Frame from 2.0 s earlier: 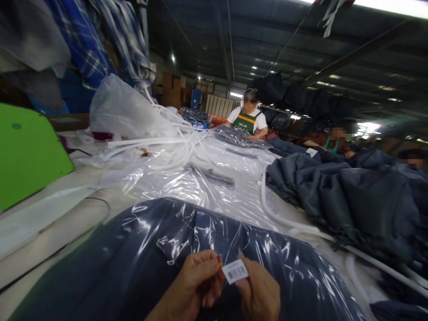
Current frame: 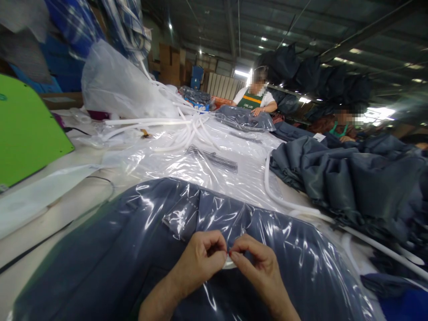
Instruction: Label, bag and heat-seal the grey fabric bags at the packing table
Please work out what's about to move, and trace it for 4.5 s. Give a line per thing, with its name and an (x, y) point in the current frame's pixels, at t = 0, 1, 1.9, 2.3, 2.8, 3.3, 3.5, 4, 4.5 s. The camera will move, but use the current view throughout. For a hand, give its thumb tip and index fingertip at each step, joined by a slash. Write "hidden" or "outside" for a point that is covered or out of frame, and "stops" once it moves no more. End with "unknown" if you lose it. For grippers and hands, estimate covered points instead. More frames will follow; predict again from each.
grey fabric bag in clear plastic sleeve: (201, 263) (201, 263) (201, 263) (201, 263) (201, 263) (201, 263) (201, 263) (201, 263) (212, 295)
white barcode label: (229, 261) (229, 251) (224, 255) (223, 255) (222, 254) (221, 254) (222, 254) (225, 258) (223, 260)
left hand: (224, 254)/(222, 260) (231, 319)/(237, 310) outside/(239, 309) (233, 317)/(239, 311) (232, 317)/(239, 309) outside/(241, 314) outside/(244, 320) outside outside
right hand: (232, 252)/(234, 261) (233, 246)/(230, 252) (228, 251)/(226, 258) (225, 252)/(224, 258) (225, 253)/(224, 249) (226, 257)/(220, 259) (223, 272)/(214, 264) (225, 280)/(213, 266) (249, 290)/(242, 264)

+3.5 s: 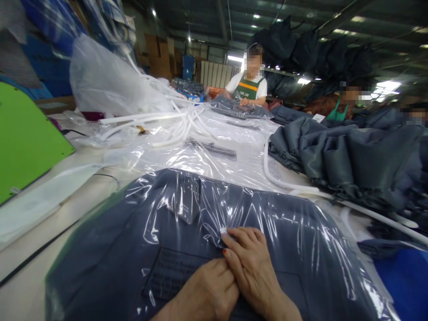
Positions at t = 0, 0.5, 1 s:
grey fabric bag in clear plastic sleeve: (214, 254) (214, 254) (218, 268)
left hand: (240, 291)/(248, 283) (234, 292)/(249, 288) (235, 286)/(238, 287)
right hand: (227, 246)/(218, 241) (228, 251)/(217, 241) (251, 259)/(244, 239)

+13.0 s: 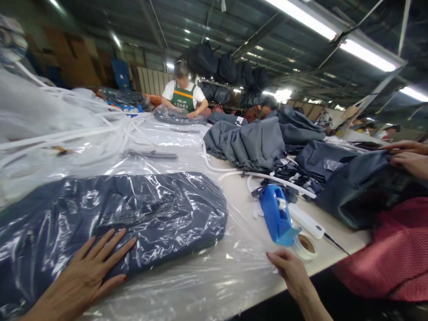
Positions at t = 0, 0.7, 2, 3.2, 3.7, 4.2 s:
grey fabric bag in clear plastic sleeve: (127, 223) (126, 224) (130, 220) (136, 224) (124, 227) (119, 227)
left hand: (126, 269)/(135, 240) (127, 278)/(136, 239) (106, 290)/(126, 265) (71, 252)/(94, 248) (161, 239)/(169, 230) (167, 237)/(172, 224)
right hand: (267, 252)/(274, 258) outside (166, 242)/(161, 250) (172, 218)/(174, 222) (172, 218)/(173, 221) (259, 233)/(248, 223)

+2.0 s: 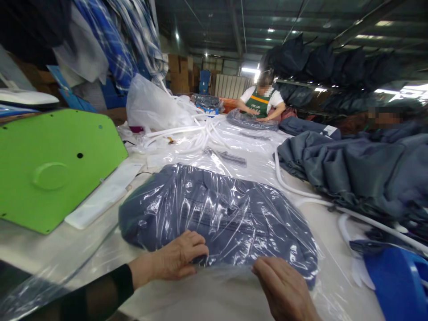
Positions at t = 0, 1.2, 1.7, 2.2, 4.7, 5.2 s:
grey fabric bag in clear plastic sleeve: (217, 218) (214, 219) (206, 219) (205, 218) hidden (216, 214)
left hand: (191, 268)/(207, 256) (177, 224)/(186, 226) (236, 248)/(243, 242) (241, 249)/(246, 237) unknown
right hand: (262, 268)/(254, 272) (244, 229)/(244, 234) (243, 229)/(242, 231) outside/(365, 298) outside outside

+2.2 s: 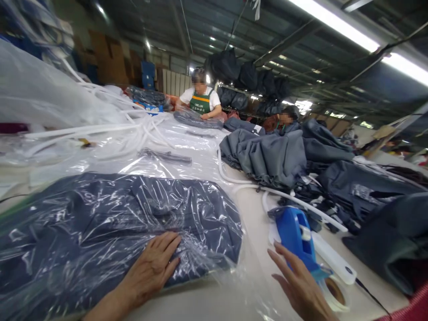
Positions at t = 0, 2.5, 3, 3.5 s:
grey fabric bag in clear plastic sleeve: (127, 236) hidden (147, 225) (121, 240)
strip of clear tape: hidden (325, 271) (321, 283) hidden
right hand: (281, 271)/(268, 255) (331, 261)/(322, 264) (325, 292)/(319, 295) (239, 255)/(242, 264)

